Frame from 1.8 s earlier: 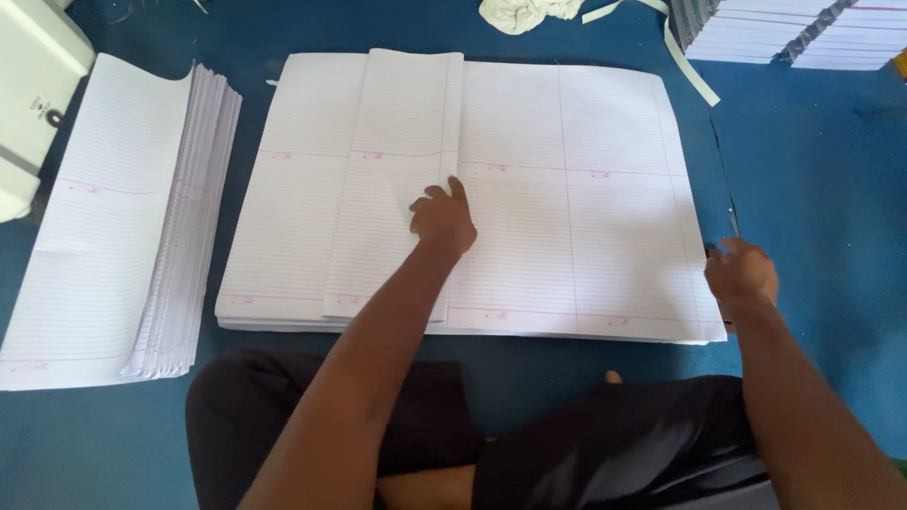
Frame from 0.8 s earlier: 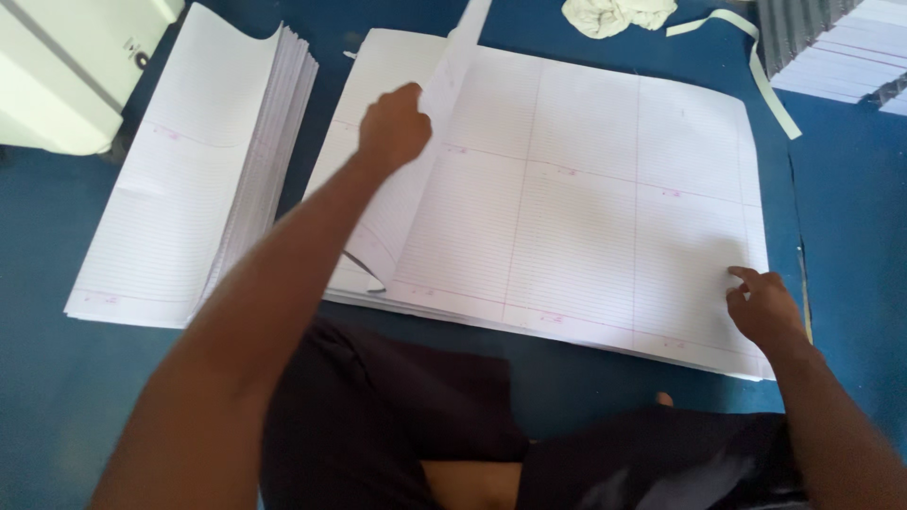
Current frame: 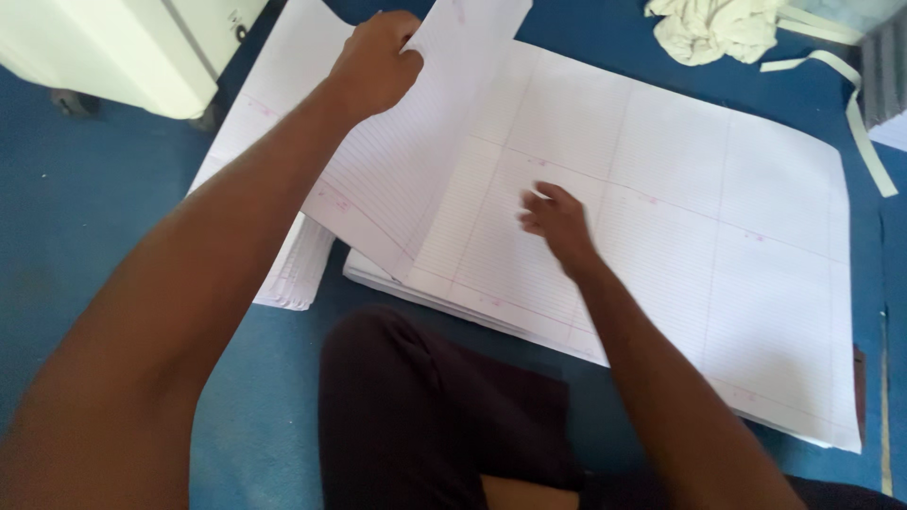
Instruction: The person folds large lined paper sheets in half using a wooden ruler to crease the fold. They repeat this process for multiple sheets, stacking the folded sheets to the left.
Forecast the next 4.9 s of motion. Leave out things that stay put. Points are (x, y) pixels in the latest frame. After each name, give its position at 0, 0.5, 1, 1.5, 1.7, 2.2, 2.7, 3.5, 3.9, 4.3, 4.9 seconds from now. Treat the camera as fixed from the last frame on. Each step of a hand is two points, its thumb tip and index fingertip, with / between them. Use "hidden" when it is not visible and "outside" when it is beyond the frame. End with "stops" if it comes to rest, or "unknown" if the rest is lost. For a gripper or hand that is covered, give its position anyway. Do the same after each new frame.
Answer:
folded lined paper bundle: (411, 120) (329, 100) (288, 133) (300, 150) (298, 149) (295, 150) (302, 152) (297, 152) (277, 141) stops
left hand: (407, 56)/(396, 56) (292, 31)/(273, 40) (207, 88)/(212, 77) (232, 141)/(197, 141) (233, 136)/(201, 135) (244, 134)/(206, 130) (275, 136)/(240, 95) (290, 142)/(262, 96) (313, 119)/(308, 92) (444, 173)/(453, 147) (564, 258)/(544, 230)
right hand: (525, 190)/(533, 183) (371, 150)/(389, 138) (314, 168)/(330, 145) (294, 199)/(318, 180) (291, 195)/(319, 176) (290, 184)/(326, 156) (301, 184)/(340, 143) (295, 185)/(345, 146) (357, 155)/(396, 121) (475, 195)/(483, 184) (662, 266)/(666, 264)

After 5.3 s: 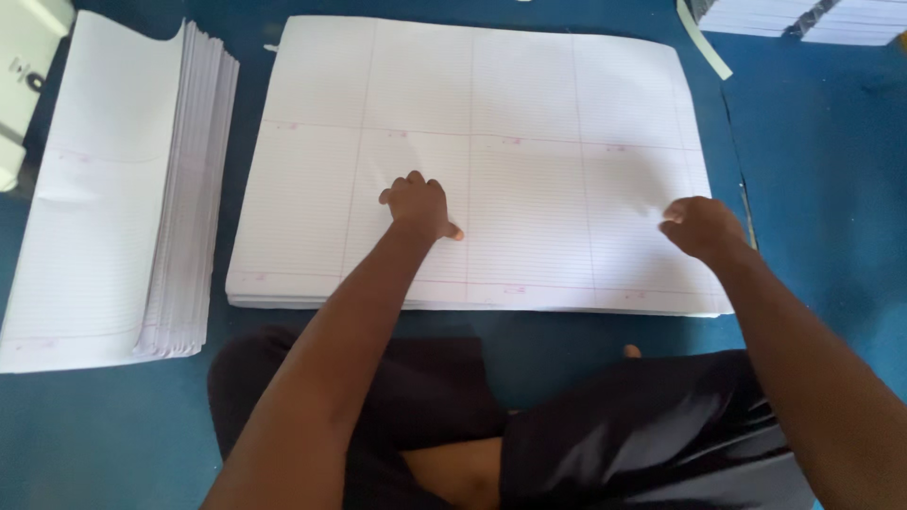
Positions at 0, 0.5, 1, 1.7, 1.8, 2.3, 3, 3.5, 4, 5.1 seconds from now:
left hand: (462, 240)/(427, 199) (457, 229)/(454, 198) (586, 256)/(585, 231) (634, 270)/(635, 249) (668, 294)/(665, 260) (704, 316)/(708, 276) (691, 284)/(687, 270) (672, 191)/(670, 203) (659, 161)/(653, 174) (706, 138)/(648, 125)
right hand: (659, 227)/(668, 218) (706, 262)/(724, 259) (713, 261)/(735, 255) (736, 251)/(730, 275) (741, 246)/(731, 272) (748, 244)/(731, 270) (738, 294)/(750, 322) (708, 278)/(723, 295) (703, 305)/(722, 317) (711, 310)/(723, 316)

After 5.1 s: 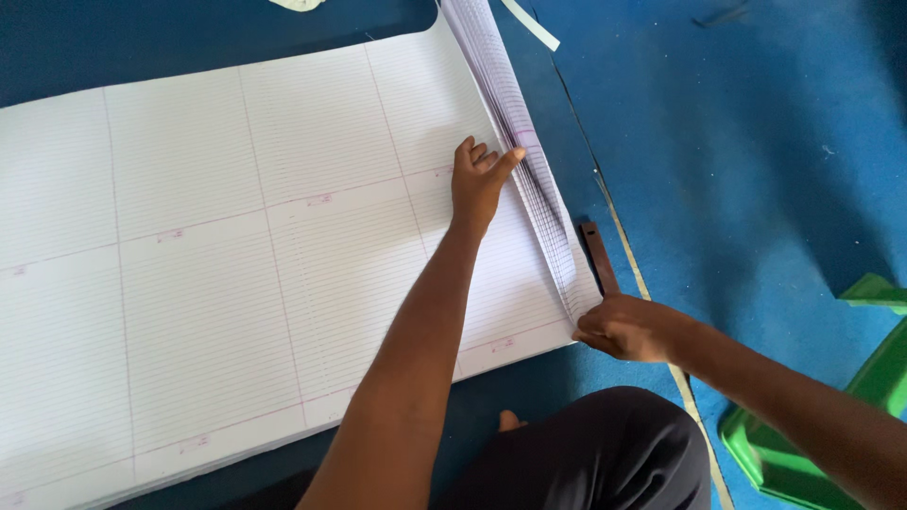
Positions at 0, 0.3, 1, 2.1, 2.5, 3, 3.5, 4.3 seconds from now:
left hand: (522, 152)/(469, 139) (520, 154)/(471, 139) (511, 174)/(491, 125) (532, 161)/(506, 146) (523, 163)/(513, 168) (517, 166)/(505, 182) (508, 173)/(498, 132) (536, 164)/(513, 152)

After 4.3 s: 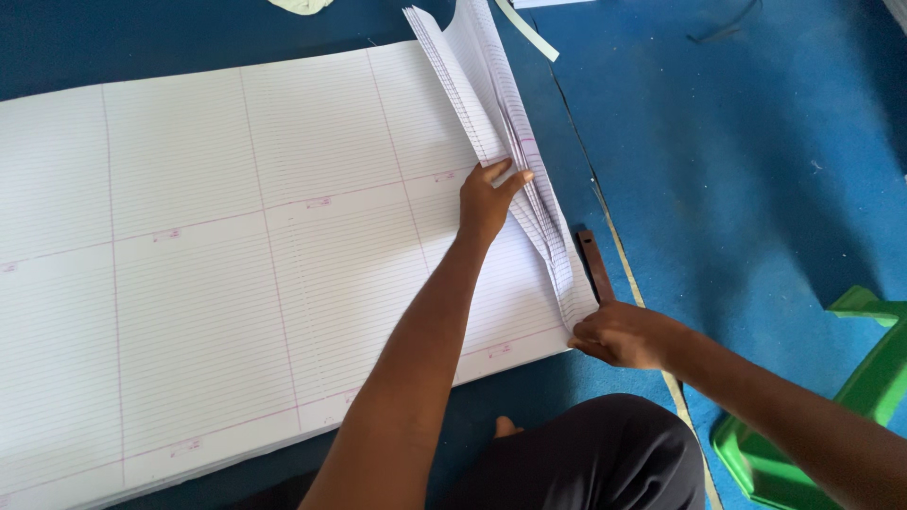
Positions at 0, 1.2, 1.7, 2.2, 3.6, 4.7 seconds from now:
bunch of large lined sheets: (269, 234) (270, 234) (271, 235) (269, 237) (256, 248) (248, 254)
left hand: (533, 173)/(510, 161) (519, 175)/(508, 188) (512, 161)/(470, 135) (504, 179)/(508, 178) (292, 368)/(299, 362) outside
right hand: (571, 350)/(589, 352) (536, 243)/(565, 236) (546, 239)/(564, 223) (558, 252)/(571, 218) (577, 282)/(586, 236) (564, 275)/(574, 253)

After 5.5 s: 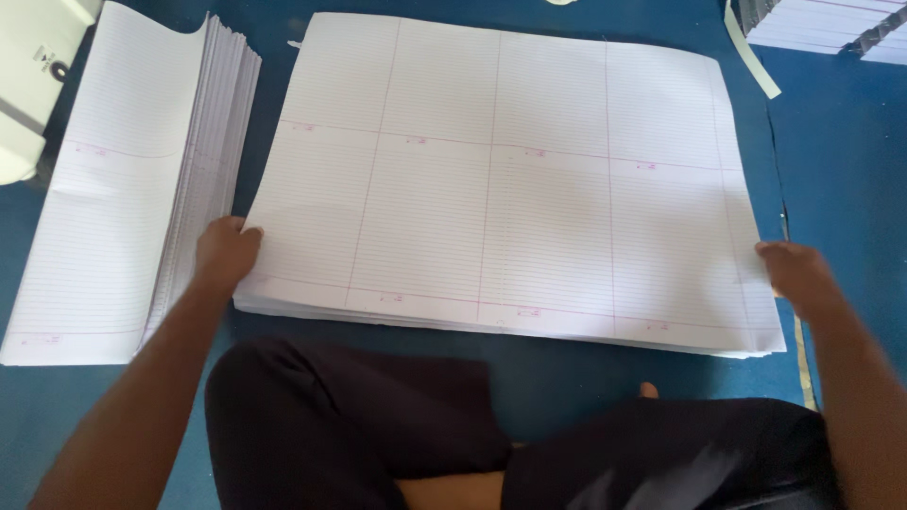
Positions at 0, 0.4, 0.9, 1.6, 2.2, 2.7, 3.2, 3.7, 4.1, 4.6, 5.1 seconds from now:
bunch of large lined sheets: (492, 163) (492, 161) (493, 161) (562, 165) (566, 162) (525, 159) (504, 156) (490, 153) (486, 155) (482, 159) (467, 157)
left hand: (260, 228)/(255, 227) (255, 190)/(267, 168) (273, 157)/(274, 168) (349, 168)/(346, 174) (360, 169)/(357, 170) (357, 176)/(345, 170) (385, 167)/(378, 167) (419, 135)/(397, 153) (392, 155)/(391, 157) (388, 161)/(376, 151) (362, 149)/(358, 149)
right hand: (759, 262)/(761, 252) (757, 226)/(758, 221) (754, 203)/(762, 215) (813, 183)/(804, 200) (716, 133)/(729, 143) (562, 160)/(577, 177) (476, 172)/(489, 186) (408, 169)/(419, 186) (392, 169)/(406, 188) (534, 152)/(540, 138) (573, 162)/(597, 137)

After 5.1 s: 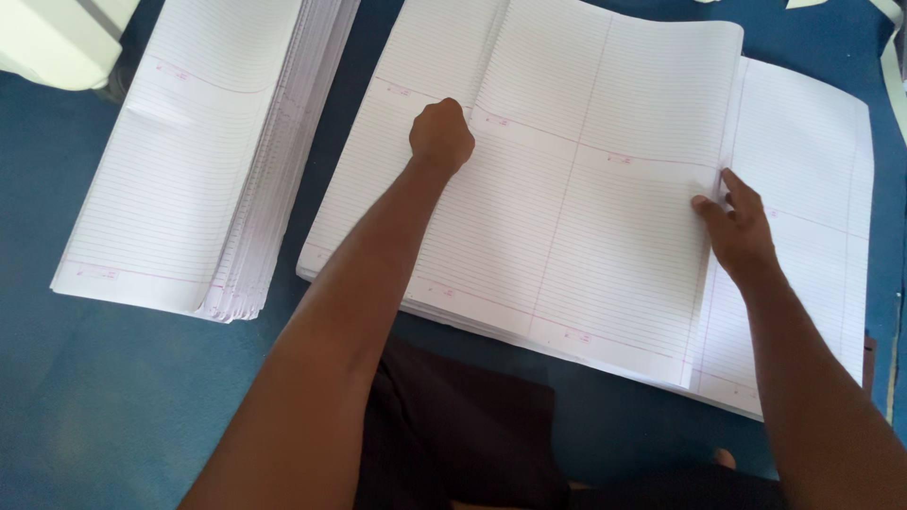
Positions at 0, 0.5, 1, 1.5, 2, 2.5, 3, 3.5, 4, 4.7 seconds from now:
dark wooden ruler: (869, 368) (869, 368) (869, 368) (869, 368) (869, 368) (869, 368) (869, 368) (869, 368) (872, 394) (876, 301)
left hand: (458, 133)/(454, 132) (458, 134)/(453, 130) (455, 132)/(452, 130) (456, 142)/(444, 134) (443, 141)/(443, 141) (474, 148)/(473, 148) (520, 201)/(498, 155) (532, 178)/(558, 158) (538, 241)/(558, 164) (540, 239)/(558, 162)
right hand: (698, 200)/(729, 175) (698, 192)/(725, 173) (698, 197)/(725, 178) (702, 196)/(721, 175) (696, 204)/(719, 178) (678, 205)/(710, 175) (766, 245)/(780, 231) (857, 343)/(865, 351) (834, 380)/(843, 382) (845, 316)/(862, 295)

